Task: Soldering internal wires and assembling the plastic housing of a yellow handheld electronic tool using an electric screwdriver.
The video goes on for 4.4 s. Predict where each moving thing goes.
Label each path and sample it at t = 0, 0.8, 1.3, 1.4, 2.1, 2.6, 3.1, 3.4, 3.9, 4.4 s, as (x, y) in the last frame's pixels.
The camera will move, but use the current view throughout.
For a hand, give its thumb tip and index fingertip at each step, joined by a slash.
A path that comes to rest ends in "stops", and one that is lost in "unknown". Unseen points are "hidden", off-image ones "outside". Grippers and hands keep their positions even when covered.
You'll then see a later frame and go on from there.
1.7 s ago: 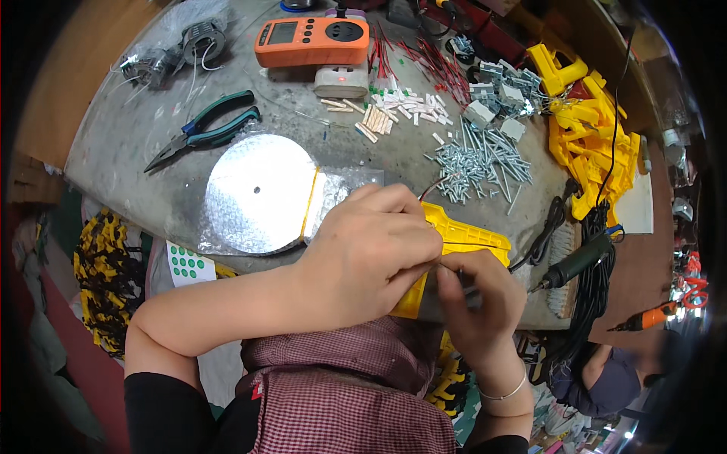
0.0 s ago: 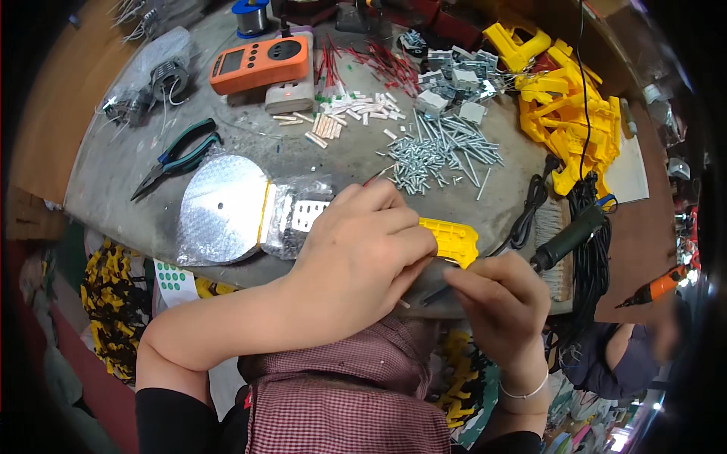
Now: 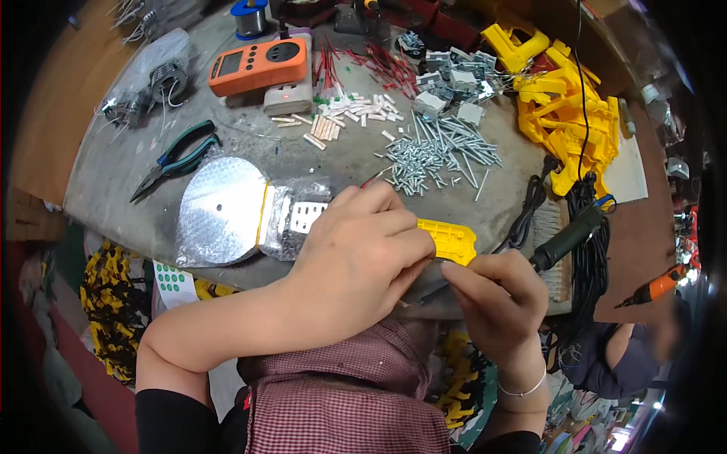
yellow tool housing with wrapped silver disc: (310, 218) (306, 217) (305, 220) (306, 219) (321, 222) (323, 234) stops
black and orange soldering iron: (370, 6) (370, 6) (370, 6) (370, 6) (370, 6) (370, 6) outside (554, 92) (519, 111) (511, 109)
thin solder wire: hidden hidden hidden hidden hidden hidden hidden (359, 169) (380, 163) (378, 164)
black power cord: (520, 226) (545, 226) (547, 229) (552, 228) (532, 224) (517, 224) stops
left hand: (414, 266)/(421, 252) (410, 265)/(427, 258) (416, 274)/(428, 264) (417, 275)/(430, 263) (434, 288)/(447, 269) (278, 147)/(278, 135) (272, 150)/(273, 136) (327, 166)/(334, 153) (356, 161)/(362, 148) (356, 165)/(360, 152)
right hand: (461, 282)/(449, 270) (442, 275)/(439, 282) (439, 275)/(435, 278) (441, 273)/(449, 266) (466, 267)/(460, 281) (468, 108)/(471, 111) outside (580, 58)/(564, 59) (553, 75)/(543, 75) (548, 72)/(538, 73)

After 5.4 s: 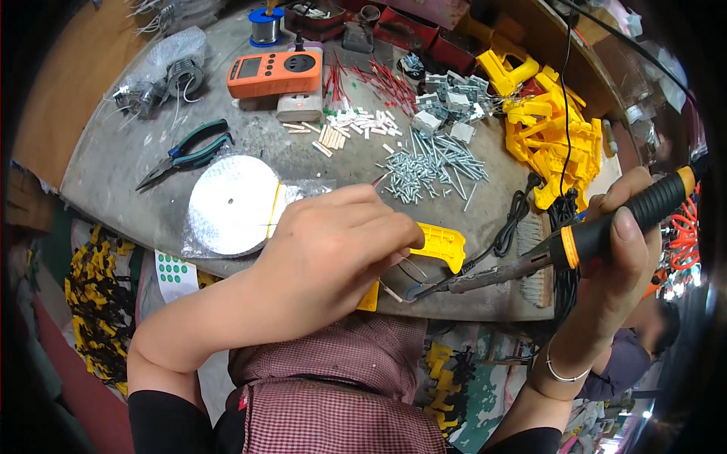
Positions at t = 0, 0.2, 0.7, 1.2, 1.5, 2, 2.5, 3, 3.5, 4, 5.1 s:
black and orange soldering iron: (577, 244) (572, 248) (572, 240) (573, 243) (572, 243) (602, 246) (515, 229) (515, 232) (528, 225) (420, 17) (379, 31)
thin solder wire: (412, 266) (416, 273) (423, 271) (423, 276) (424, 277) (363, 252) (369, 268) hidden hidden hidden hidden
black power cord: (508, 234) (508, 234) (508, 234) (508, 234) (508, 234) (508, 234) (508, 234) (508, 234) (508, 234) (508, 234) (490, 221)
left hand: (395, 254)/(406, 241) (406, 266)/(416, 253) (412, 266)/(419, 252) (414, 269)/(420, 255) (411, 272)/(422, 259) (332, 255)/(349, 237) (357, 264)/(371, 245) (333, 239)/(350, 220) (254, 147)/(258, 133) (361, 282)/(378, 267) (361, 262)/(370, 246)
right hand: (623, 203)/(602, 191) (618, 212)/(598, 199) (616, 210)/(597, 198) (615, 210)/(598, 197) (616, 207)/(599, 192) (642, 213)/(619, 202) (549, 200)/(535, 194) (551, 204)/(537, 200) (559, 194)/(543, 195) (419, 27)/(423, 16) (385, 277)/(395, 268)

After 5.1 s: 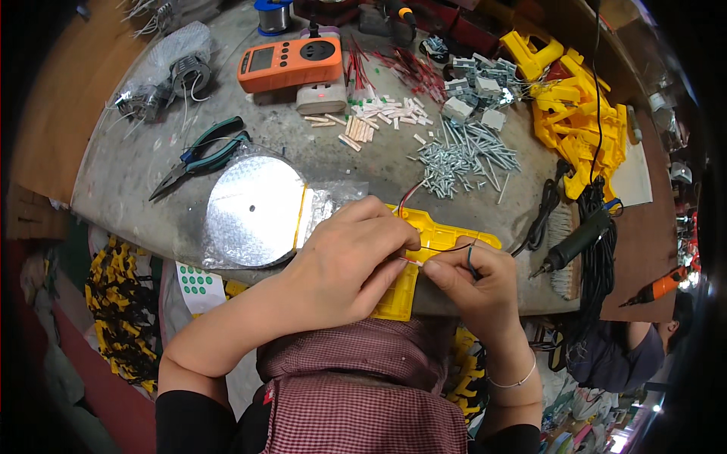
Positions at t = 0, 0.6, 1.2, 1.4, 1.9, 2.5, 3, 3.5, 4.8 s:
yellow tool housing with wrapped silver disc: (335, 209) (339, 202) (342, 214) (344, 217) (346, 220) (341, 219) (347, 221) stops
black power cord: (538, 227) (539, 203) (543, 171) (543, 171) (543, 171) (543, 171) (543, 171) (540, 221) (558, 209)
small white insulating sleeve: hidden hidden (440, 140) (444, 187) (442, 195) (397, 218) (400, 209) (403, 200) (403, 200)
left hand: (397, 263)/(408, 248) (398, 281)/(410, 256) (406, 212)/(407, 197) (411, 213)/(411, 200) (407, 212)/(407, 205) (406, 240)/(404, 179) (412, 234)/(415, 208) (441, 316)/(456, 270) (449, 272)/(461, 252)
right hand: (421, 277)/(432, 267) (471, 280)/(471, 263) (422, 143)/(428, 137) (445, 182)/(445, 178) (448, 194)/(444, 187) (437, 208)/(429, 196) (412, 130)/(409, 120) (459, 310)/(461, 298) (481, 271)/(489, 259)

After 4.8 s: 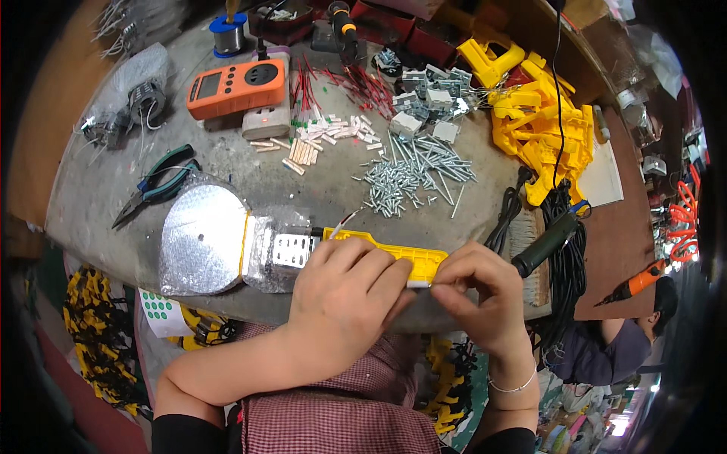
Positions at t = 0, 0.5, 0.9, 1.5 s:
black power cord: (501, 229) (506, 239) (510, 224) (472, 213)
left hand: (397, 294)/(406, 274) (343, 308)/(349, 279) (338, 265)/(353, 252) (423, 437)/(412, 430)
right hand: (432, 290)/(438, 279) (446, 303)/(454, 286) (451, 248)/(449, 234) (432, 125)/(429, 126)

